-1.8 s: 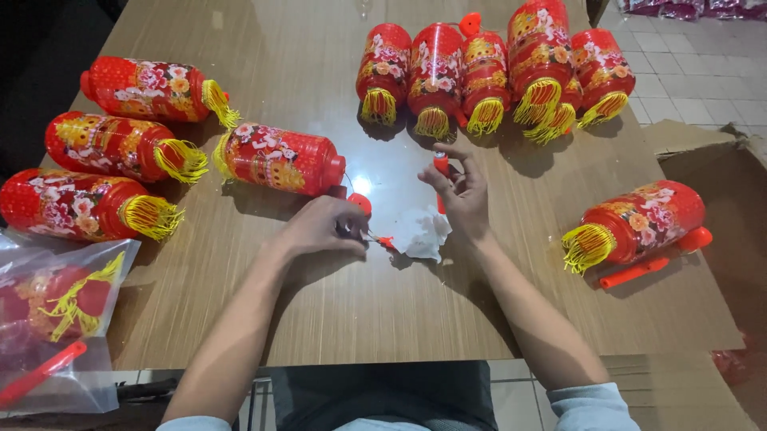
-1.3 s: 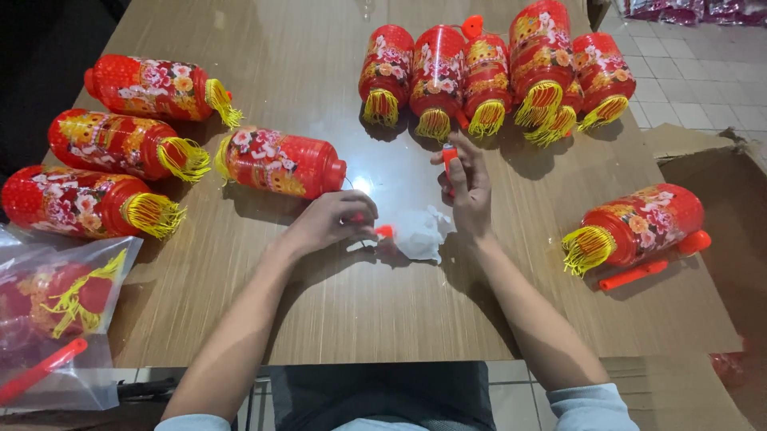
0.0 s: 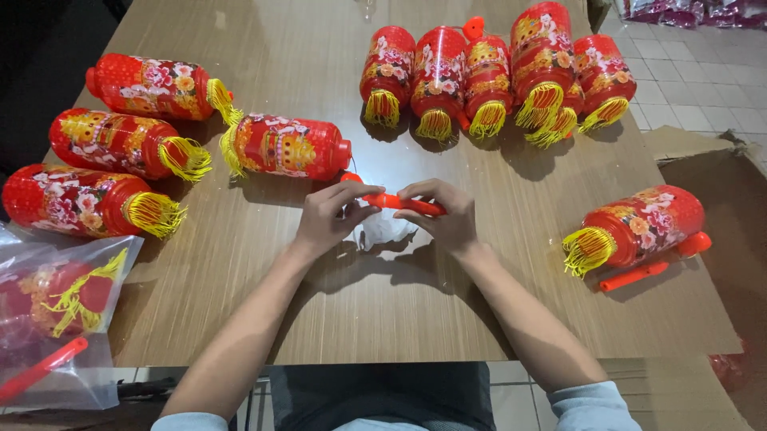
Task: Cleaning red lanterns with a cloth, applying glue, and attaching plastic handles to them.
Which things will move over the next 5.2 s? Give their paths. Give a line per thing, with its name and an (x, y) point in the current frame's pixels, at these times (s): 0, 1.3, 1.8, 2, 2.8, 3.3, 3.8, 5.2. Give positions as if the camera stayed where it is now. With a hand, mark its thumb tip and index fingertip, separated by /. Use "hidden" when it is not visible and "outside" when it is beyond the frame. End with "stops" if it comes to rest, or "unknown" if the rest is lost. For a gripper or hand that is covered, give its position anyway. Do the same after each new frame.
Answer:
red lantern with yellow tassel: (289, 146) (289, 144) (289, 144) (289, 144) (289, 144) (289, 144) (289, 144) (313, 147)
red plastic handle tube: (412, 206) (405, 202) (403, 201) (402, 201) (401, 200) (398, 199) (397, 198) (437, 166)
left hand: (378, 207)/(382, 192) (377, 202)/(381, 192) (376, 202)/(381, 190) (376, 202)/(381, 189) (377, 201)/(383, 186) (376, 201)/(381, 187) (374, 199)/(379, 186) (341, 175)/(282, 118)
right hand: (394, 210)/(401, 194) (399, 204)/(402, 195) (391, 211)/(396, 180) (398, 206)/(402, 197) (399, 203)/(396, 194) (408, 191)/(404, 202) (401, 198)/(399, 196) (444, 175)/(428, 171)

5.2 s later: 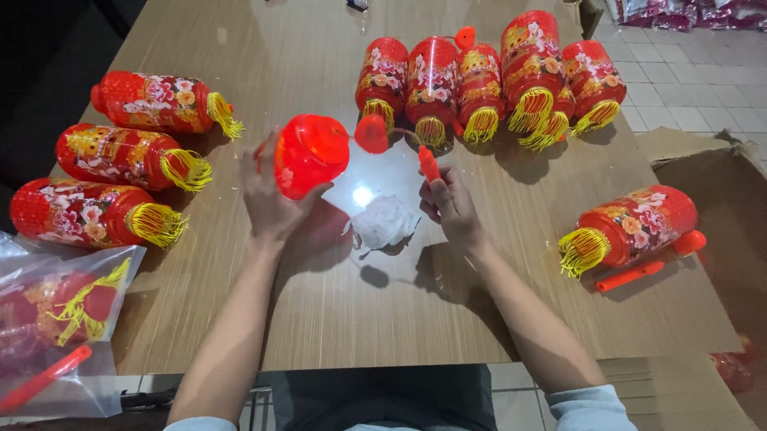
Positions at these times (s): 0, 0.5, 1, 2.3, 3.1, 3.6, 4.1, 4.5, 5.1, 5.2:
red lantern with yellow tassel: (309, 156) (326, 182) (332, 192) (334, 191) (299, 169) (290, 170) stops
red plastic handle tube: (430, 171) (426, 176) (423, 175) (427, 175) (416, 191) (402, 219) (399, 215) stops
left hand: (336, 182)/(278, 128) (296, 189)/(320, 154) (284, 164)/(341, 159) (290, 165)/(340, 158) (329, 200)/(327, 148) (385, 226)/(382, 204) (381, 221)/(368, 205) (382, 217)/(369, 205) (380, 212)/(371, 200) (378, 211)/(374, 199)
right hand: (437, 179)/(422, 176) (435, 176)/(409, 176) (432, 176)/(408, 185) (438, 171)/(416, 187) (407, 196)/(410, 166) (391, 223)/(390, 217) (389, 223)/(392, 206) (390, 212)/(391, 206) (391, 215)/(397, 200) (389, 218)/(400, 196)

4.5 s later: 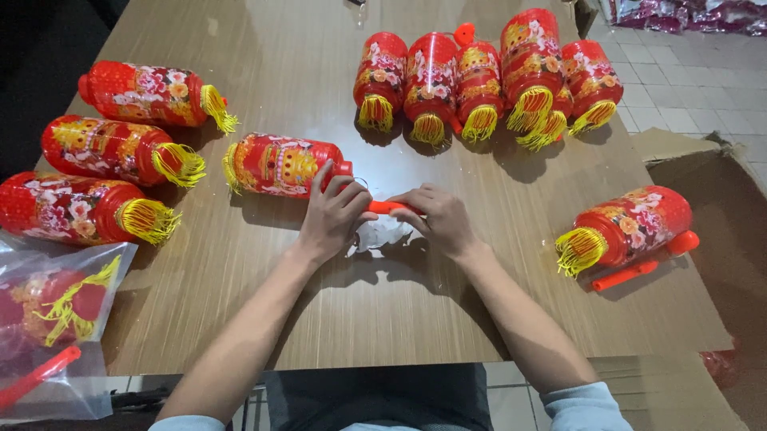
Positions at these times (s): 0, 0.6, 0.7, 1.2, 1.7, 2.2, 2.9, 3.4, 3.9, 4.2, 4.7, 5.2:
red plastic handle tube: (393, 208) (396, 205) (396, 206) (394, 203) (390, 206) (410, 197) (372, 212) (344, 185) (379, 191) (410, 191) (446, 170) (404, 206)
blue and white battery: hidden hidden hidden hidden hidden hidden hidden (433, 178) (425, 190) (419, 199) stops
blue and white battery: hidden hidden hidden hidden hidden hidden hidden (446, 185) (439, 199) (434, 209) (434, 209) hidden
left hand: (381, 215)/(367, 202) (378, 210)/(369, 197) (376, 208)/(372, 196) (377, 206)/(375, 193) (378, 207)/(376, 194) (380, 211)/(366, 200) (363, 212)/(359, 194) (323, 182)/(328, 176) (377, 206)/(366, 200) (384, 226)/(381, 210) (374, 252)/(367, 244) (379, 213)/(375, 198)
right hand: (390, 209)/(390, 204) (390, 213)/(397, 198) (388, 215)/(399, 194) (385, 209)/(387, 193) (395, 205)/(390, 208) (393, 205)/(403, 186) (391, 197)/(379, 208) (425, 182)/(425, 169) (407, 190)/(415, 178) (424, 176)/(407, 171) (459, 158)/(432, 154) (392, 213)/(389, 193)

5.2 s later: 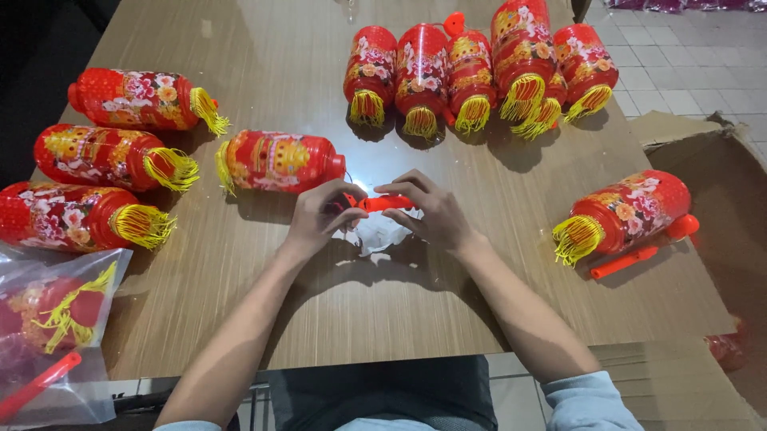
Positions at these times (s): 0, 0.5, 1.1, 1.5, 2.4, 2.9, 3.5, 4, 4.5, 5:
red lantern with yellow tassel: (280, 162) (292, 137) (293, 136) (293, 136) (293, 136) (293, 136) (290, 161) (304, 165) (328, 76) outside
red plastic handle tube: (395, 202) (394, 203) (392, 198) (394, 197) (396, 197) (391, 196) (399, 216) (344, 146) (369, 63) outside
left hand: (370, 211)/(366, 196) (369, 206)/(370, 192) (366, 205)/(370, 190) (364, 203)/(366, 188) (363, 204)/(367, 190) (366, 203)/(366, 190) (278, 201)/(285, 143) (288, 143)/(291, 156) (296, 122)/(297, 117) (444, 153)/(441, 138)
right hand: (383, 209)/(380, 190) (386, 204)/(387, 195) (384, 210)/(389, 185) (392, 205)/(398, 187) (388, 208)/(392, 181) (388, 206)/(391, 187) (400, 217)/(398, 209) (345, 162)/(350, 148) (326, 108)/(356, 77) outside

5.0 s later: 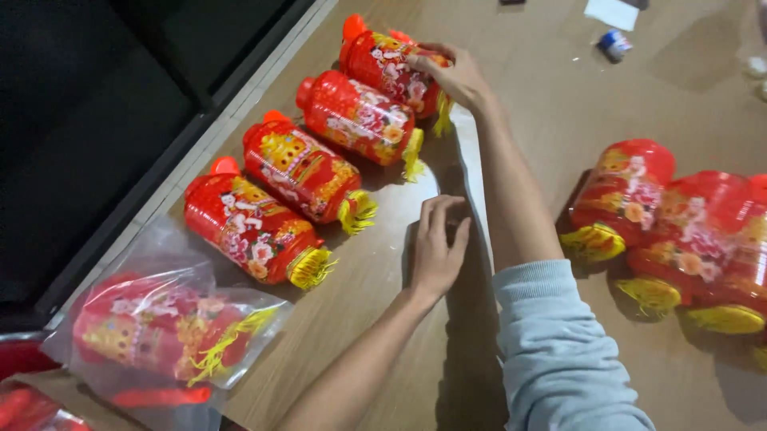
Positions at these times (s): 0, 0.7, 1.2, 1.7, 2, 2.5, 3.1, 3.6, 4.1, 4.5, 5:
red lantern with yellow tassel: (393, 72) (175, 84) stops
red lantern with tassel and handle: (621, 194) (621, 194) (409, 144) (377, 196) (371, 193) (356, 210) (339, 229) (314, 257) (315, 271) (347, 265) (364, 258)
red lantern with tassel and handle: (689, 237) (689, 237) (689, 237) (433, 110) (432, 114) (434, 136) (437, 144) stops
white cloth: (400, 297) (400, 297) (400, 297) (400, 297) (400, 297) (400, 297) (400, 297) (400, 297) (472, 286) (351, 288) (397, 296)
left hand: (465, 220)/(463, 203) (411, 186)/(398, 172) (327, 165)/(319, 157) (367, 179)/(337, 162) (360, 178)/(339, 159) (308, 215)/(302, 155) (265, 198)/(282, 153) (278, 227)/(285, 206) (308, 267)/(289, 234) (318, 246)/(319, 230) (328, 247)/(328, 217)
right hand: (412, 57)/(420, 46) (372, 82)/(385, 50) (377, 185)/(385, 131) (380, 147)/(397, 120) (409, 142)/(428, 102) (421, 168)/(426, 131) (421, 221)/(414, 200) (407, 278)/(406, 242) (487, 287)/(476, 255) (339, 357)/(343, 276) (385, 321)/(396, 250)

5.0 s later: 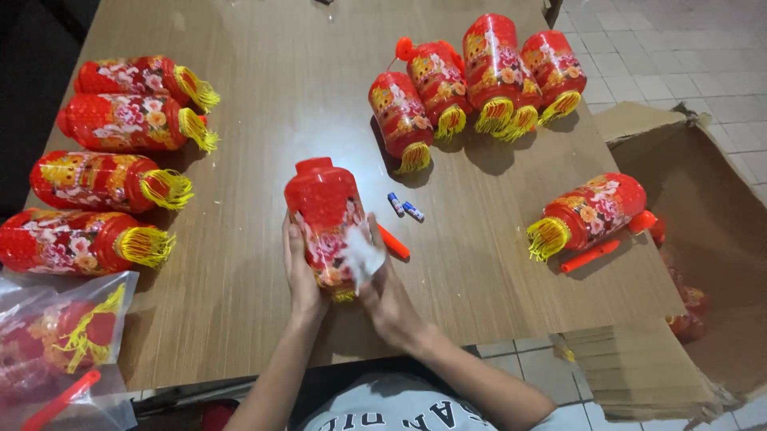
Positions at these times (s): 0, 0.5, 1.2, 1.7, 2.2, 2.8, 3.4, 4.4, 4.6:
red lantern with tassel and handle: (327, 224) (337, 231) (351, 221) (343, 191) (330, 193) (348, 194) (350, 189) (363, 221) (346, 215)
white cloth: (361, 255) (391, 252) (393, 223) (370, 224) (364, 211) (390, 194) (379, 215) (406, 187) hidden
left hand: (295, 221)/(296, 195) (305, 236)/(305, 207) (338, 217)/(323, 191) (316, 186)/(342, 186) (292, 191)/(317, 172) (319, 196)/(334, 178) (329, 198)/(339, 169) (340, 221)/(361, 182) (316, 210)/(342, 179)
right hand: (355, 282)/(364, 218) (390, 252)/(367, 235) (370, 204)/(367, 184) (367, 207)/(374, 155) (365, 184)/(341, 194) (386, 189)/(397, 148) (374, 203)/(384, 164) (353, 205)/(349, 212) (356, 198)/(341, 226)

